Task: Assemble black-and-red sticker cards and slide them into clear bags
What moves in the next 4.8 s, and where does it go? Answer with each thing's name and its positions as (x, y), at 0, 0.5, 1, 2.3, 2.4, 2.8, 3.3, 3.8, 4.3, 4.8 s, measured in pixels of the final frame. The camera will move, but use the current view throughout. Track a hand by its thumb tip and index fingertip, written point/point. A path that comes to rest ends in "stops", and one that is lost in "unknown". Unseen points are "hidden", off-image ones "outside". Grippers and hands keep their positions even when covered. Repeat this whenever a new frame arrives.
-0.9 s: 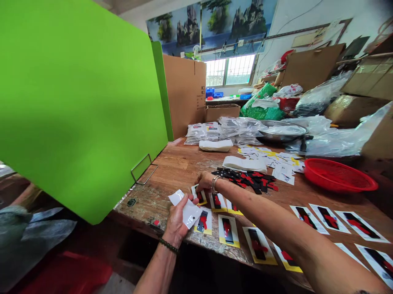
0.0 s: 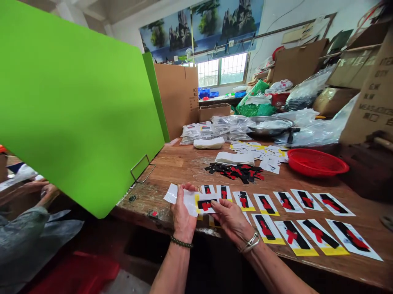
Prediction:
clear bag with white backing: (183, 199) (178, 196) (182, 198) (186, 197) (190, 197) (187, 198) (187, 199) (200, 199) (209, 203) (208, 208)
black-and-red sticker card: (207, 203) (200, 205) (198, 202) (198, 203) (198, 202) (195, 202) (193, 200) (201, 200) (206, 203) (207, 209)
left hand: (181, 186)/(184, 186) (178, 183)/(182, 183) (182, 184)/(184, 184) (188, 188)/(191, 184) (190, 188)/(192, 184) (187, 189)/(191, 186) (188, 190)/(195, 185) (192, 195)/(198, 192) (200, 200)/(200, 196) (204, 199)/(201, 199)
right hand: (209, 202)/(212, 203) (202, 204)/(204, 206) (199, 203)/(199, 206) (198, 203)/(201, 209) (198, 202)/(204, 210) (199, 200)/(206, 205) unknown

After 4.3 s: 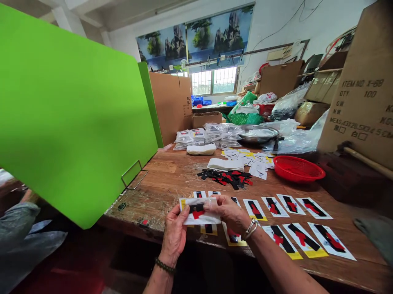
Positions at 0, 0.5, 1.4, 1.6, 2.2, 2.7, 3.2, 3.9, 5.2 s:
clear bag with white backing: (200, 211) (199, 215) (178, 181) (175, 172) (178, 170) (176, 171) stops
black-and-red sticker card: (197, 211) (198, 217) (177, 184) (174, 175) stops
clear bag with white backing: hidden hidden hidden hidden hidden hidden (205, 175) (194, 195) (214, 206)
clear bag with white backing: hidden hidden hidden hidden hidden hidden (212, 177) (228, 161) hidden
left hand: (192, 207)/(191, 203) (195, 206)/(192, 206) (182, 171)/(179, 176) (177, 163)/(175, 167) (179, 173)/(177, 172) (179, 174)/(178, 172) (207, 172)/(200, 166) (195, 189)/(193, 186) (211, 230)/(208, 225)
right hand: (203, 206)/(205, 206) (206, 198)/(210, 203) (226, 179)/(223, 179) (244, 171)/(241, 171) (225, 164)/(225, 167) (227, 161)/(225, 163) (212, 169)/(215, 175) (232, 161)/(228, 163) (212, 226)/(214, 235)

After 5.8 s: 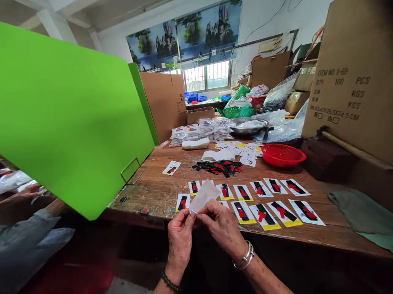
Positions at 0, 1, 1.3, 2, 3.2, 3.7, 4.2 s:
clear bag with white backing: (204, 197) (197, 197) (187, 223) (172, 226) (171, 221) stops
left hand: (196, 212)/(197, 212) (199, 217)/(200, 212) (184, 213)/(186, 205) (178, 213)/(182, 211) (173, 211)/(175, 208) stops
right hand: (198, 213)/(200, 220) (211, 203)/(204, 204) (202, 221)/(192, 223) (183, 222)/(195, 204) (173, 183)/(176, 179) (189, 199)/(188, 201) unknown

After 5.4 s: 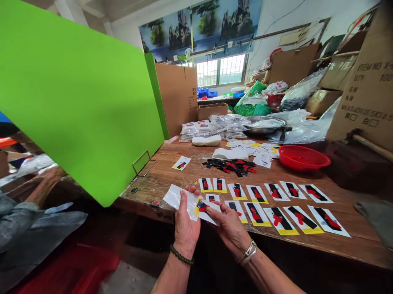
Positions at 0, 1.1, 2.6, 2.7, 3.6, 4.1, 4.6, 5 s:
clear bag with white backing: (181, 201) (181, 201) (195, 202) (195, 202) (182, 161) stops
black-and-red sticker card: (208, 211) (190, 205) (194, 204) (194, 204) (181, 163) stops
clear bag with white backing: hidden hidden hidden hidden hidden (206, 153) (194, 183) (191, 178)
clear bag with white backing: hidden hidden hidden hidden hidden (208, 154) (202, 180) (218, 153)
left hand: (183, 191)/(188, 188) (184, 192)/(189, 189) (189, 199)/(188, 197) (190, 198)/(189, 198) (179, 159)/(176, 159) (196, 157)/(202, 160) (198, 185)/(196, 183) (196, 177)/(194, 179)
right hand: (207, 207)/(210, 202) (194, 206)/(199, 206) (198, 190)/(202, 194) (198, 190)/(202, 194) (228, 155)/(227, 155) (214, 157)/(211, 159) (210, 194)/(204, 195) (220, 164)/(217, 161)

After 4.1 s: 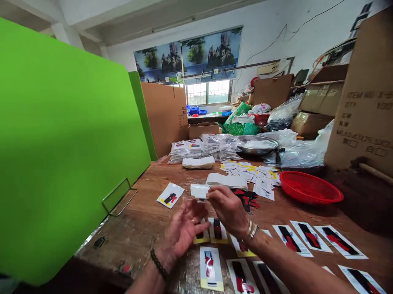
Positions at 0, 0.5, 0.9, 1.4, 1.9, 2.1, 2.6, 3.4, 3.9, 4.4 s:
clear bag with white backing: (200, 191) (184, 245) (180, 229) (185, 245) (186, 276) (186, 279) (197, 273) (178, 265) outside (172, 270)
clear bag with white backing: (203, 191) (196, 235) (214, 186) (216, 189) stops
left hand: (187, 200)/(195, 202) (190, 250)/(187, 240) (187, 228)/(185, 230) (188, 268)/(190, 252) outside outside outside outside (165, 290)/(174, 277) (177, 250)/(179, 250)
right hand: (211, 197)/(206, 200) (208, 269)/(199, 272) (218, 202)/(213, 197) (199, 268)/(196, 276) outside outside outside outside/(182, 293) outside (211, 233)/(204, 228)

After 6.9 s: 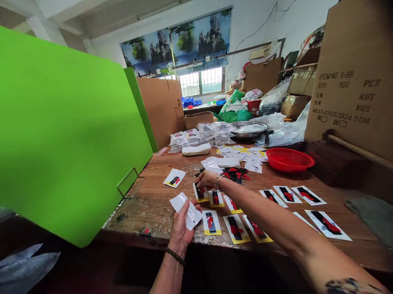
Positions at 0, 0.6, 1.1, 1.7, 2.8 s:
clear bag with white backing: (186, 210) (180, 215) (180, 214) (183, 212) (190, 217)
black-and-red sticker card: hidden (209, 226) (205, 224) (202, 222) (201, 222)
left hand: (190, 200)/(192, 200) (180, 202)/(186, 200) (183, 202)/(187, 199) (187, 204)/(185, 196) (191, 206)/(195, 200)

